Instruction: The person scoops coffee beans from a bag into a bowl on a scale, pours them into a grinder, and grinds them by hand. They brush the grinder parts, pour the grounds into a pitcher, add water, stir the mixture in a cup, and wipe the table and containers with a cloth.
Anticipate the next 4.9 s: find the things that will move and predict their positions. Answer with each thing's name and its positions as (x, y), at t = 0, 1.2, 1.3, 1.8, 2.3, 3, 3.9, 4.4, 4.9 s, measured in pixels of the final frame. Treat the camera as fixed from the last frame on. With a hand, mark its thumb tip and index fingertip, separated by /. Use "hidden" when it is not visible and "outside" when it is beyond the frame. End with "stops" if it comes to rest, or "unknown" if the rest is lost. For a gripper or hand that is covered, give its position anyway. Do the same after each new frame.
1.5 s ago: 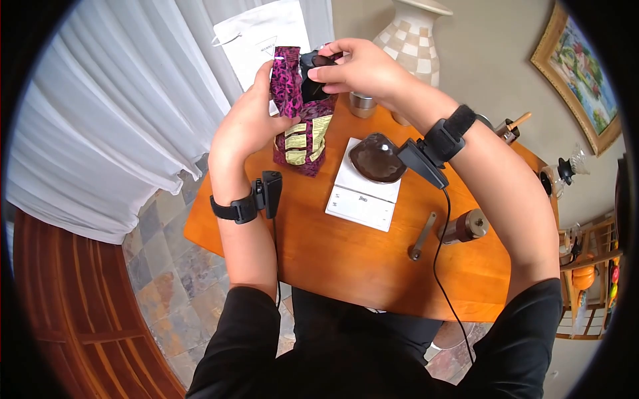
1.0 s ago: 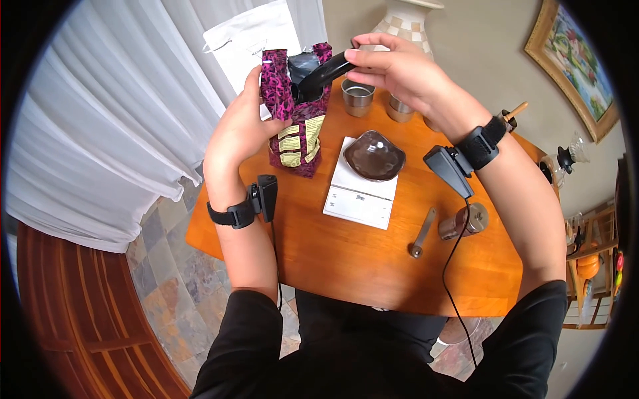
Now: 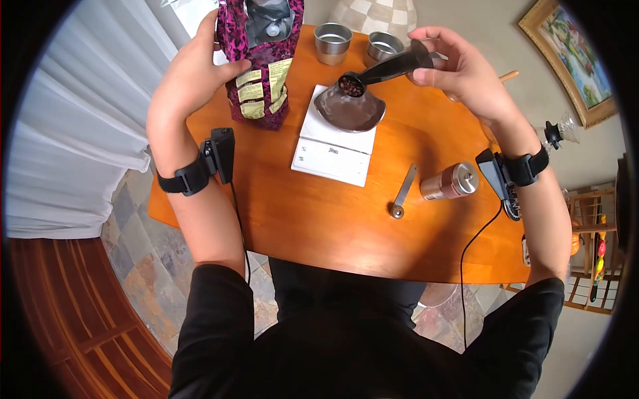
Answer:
black plastic coffee scoop: (385, 70) (301, 3) (292, 8) (278, 18) (283, 20) (291, 21) stops
steel hand coffee grinder body: (449, 183) (449, 183) (449, 183) (449, 183) (449, 183) (449, 183) (446, 181) (440, 193) (443, 195)
left hand: (244, 60)/(226, 15) (252, 59)/(223, 8) (251, 57)/(221, 8) (240, 56)/(219, 4) (233, 54)/(217, 3) (270, 19)/outside (466, 186)/(487, 161) (462, 201)/(481, 184) (455, 199)/(474, 188)
right hand: (419, 73)/(408, 37) outside outside (268, 23)/outside (281, 20)/(303, 7) (515, 149)/(502, 115) (458, 205)/(449, 174) (445, 208)/(441, 179) (451, 211)/(443, 183)

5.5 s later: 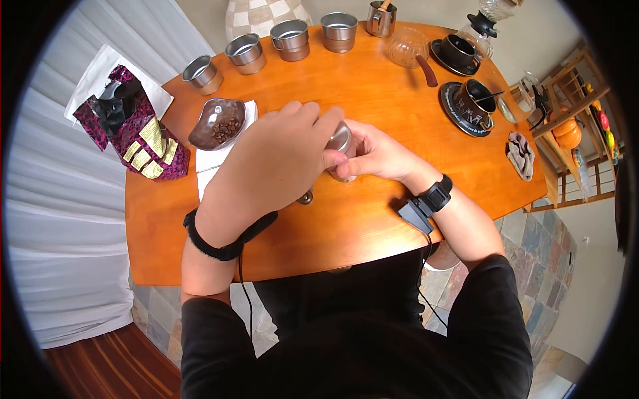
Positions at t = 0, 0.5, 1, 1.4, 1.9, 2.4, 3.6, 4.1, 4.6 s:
brown ceramic bowl: (217, 124) (217, 124) (217, 124) (217, 124) (217, 124) (220, 122) (378, 73) (375, 81) (378, 87)
steel hand coffee grinder body: (341, 156) (340, 144) (347, 145) (343, 137) (343, 141) (339, 145) (339, 144) stops
round steel grinder lid: (336, 137) (303, 110) (266, 135) (232, 220) (211, 224) (211, 223) hidden hidden hidden
left hand: (335, 158)/(332, 130) (309, 117)/(291, 102) (272, 153)/(254, 122) (235, 232)/(215, 221) (209, 222)/(191, 223) (196, 133)/(202, 131) (345, 88)/(348, 79) (343, 158)/(358, 137) (336, 165)/(350, 137)
right hand: (336, 172)/(317, 144) (334, 171)/(323, 127) (339, 176)/(323, 131) (338, 163)/(325, 119) (340, 167)/(325, 124) (362, 149)/(324, 118) (412, 82)/(381, 71) (417, 103)/(381, 70) (399, 118)/(385, 63)

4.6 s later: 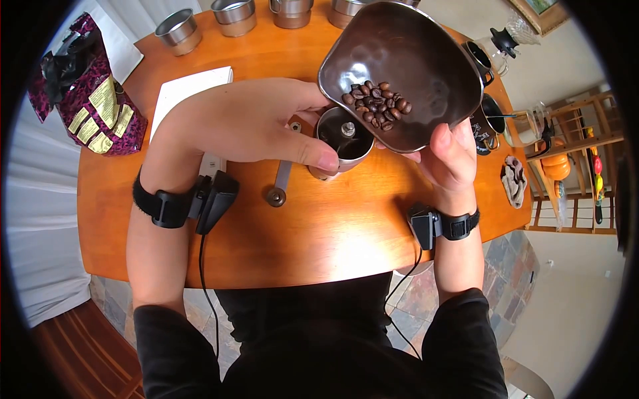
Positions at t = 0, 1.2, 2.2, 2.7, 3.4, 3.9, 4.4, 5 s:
brown ceramic bowl: (400, 77) (402, 80) (410, 80) (403, 87) (418, 75) (403, 96) (404, 100) (402, 105)
left hand: (331, 171)/(353, 133) (339, 170)/(341, 141) (336, 184)/(348, 142) (337, 188)/(329, 137) (334, 176)/(343, 144) (333, 176)/(343, 124) (339, 185)/(343, 127) (346, 177)/(347, 113)
right hand: (436, 127)/(419, 51) (422, 146)/(453, 47) (426, 150)/(451, 43) (414, 173)/(456, 50) (432, 150)/(467, 46) (387, 215)/(468, 68) (382, 219)/(479, 72) (380, 183)/(486, 79)

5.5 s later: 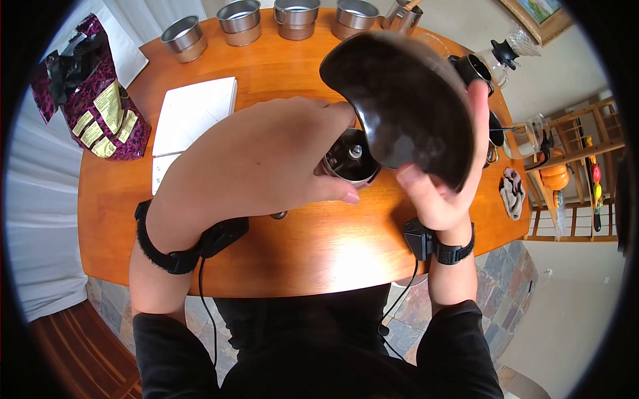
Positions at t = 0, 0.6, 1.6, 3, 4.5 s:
brown ceramic bowl: (401, 108) (408, 85) (187, 104) (175, 119) (175, 119)
steel hand coffee grinder body: (350, 161) (355, 169) (349, 176) (349, 177) (351, 170)
round steel grinder lid: hidden hidden (162, 223) (312, 159) (359, 154)
left hand: (342, 190)/(342, 134) (349, 74)/(357, 70) (156, 133)/(162, 135) (298, 190)/(291, 143) (344, 118)/(352, 119)
right hand: (391, 176)/(473, 76) (457, 145)/(427, 72) (362, 202)/(326, 133) (350, 211)/(327, 161) (389, 163)/(324, 148)

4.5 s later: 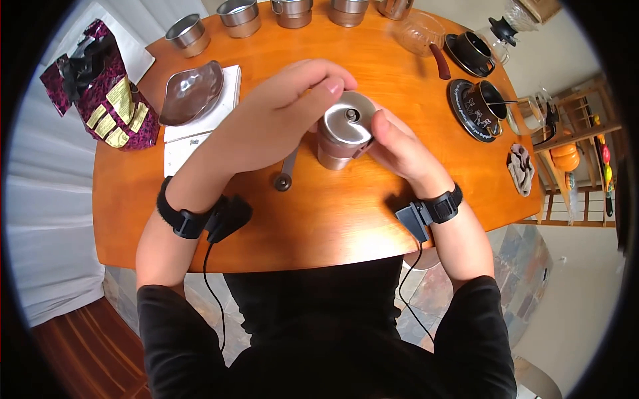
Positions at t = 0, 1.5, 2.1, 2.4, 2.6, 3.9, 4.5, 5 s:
steel hand coffee grinder body: (344, 133) (337, 136) (343, 139) (343, 139) (343, 139) (336, 117) (335, 122) (332, 125)
round steel grinder lid: (350, 118) (344, 121) (346, 122) (346, 122) (346, 122) (338, 102) (339, 109) (338, 110)
metal crank handle with brown knob: (289, 165) (289, 165) (288, 140) (260, 84) (281, 47) (384, 82) (383, 101) (386, 108)
left hand: (333, 85)/(344, 88) (295, 75)/(303, 90) (281, 178)/(261, 170) (248, 111)/(236, 116) (302, 81)/(267, 80) (349, 145)/(345, 95) (352, 156)/(350, 108) (346, 156)/(351, 111)
right hand: (377, 120)/(320, 117) (381, 105)/(319, 108) (387, 81)/(339, 91) (400, 74)/(368, 67) (430, 72)/(409, 54) (433, 75)/(435, 98) (411, 84)/(437, 113) (416, 86)/(436, 116)

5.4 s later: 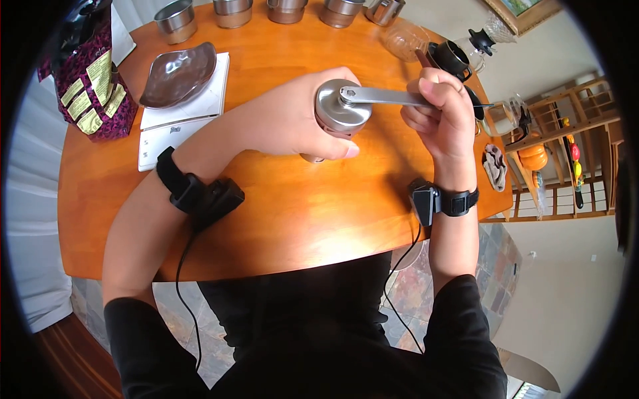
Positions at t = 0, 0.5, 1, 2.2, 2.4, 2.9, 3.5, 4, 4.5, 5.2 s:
steel hand coffee grinder body: (336, 118) (337, 127) (339, 125) (333, 126) (332, 127) (331, 129) (332, 130) (339, 129) (327, 115) (312, 152)
round steel grinder lid: (342, 104) (345, 111) (345, 108) (342, 107) (341, 106) (338, 109) (341, 108) (347, 110) (334, 93) hidden
metal crank handle with brown knob: (386, 97) (390, 100) (392, 110) (385, 93) (384, 91) (376, 85) (377, 93) (390, 104) (381, 128) (205, 119)
left hand: (350, 154)/(355, 113) (345, 163)/(354, 123) (348, 160)/(357, 119) (342, 161)/(348, 126) (344, 164)/(349, 127) (334, 169)/(351, 124) (317, 156)/(352, 111) (347, 160)/(358, 122) (342, 137)/(347, 106) (338, 160)/(332, 141)
right hand: (422, 80)/(442, 105) (421, 74)/(445, 100) (432, 97)/(445, 127) (403, 76)/(407, 89) (408, 68)/(415, 76) (383, 62)/(395, 71) (387, 83)/(395, 90) (424, 100)/(428, 94) (412, 190)/(420, 152) (245, 119)/(218, 96)

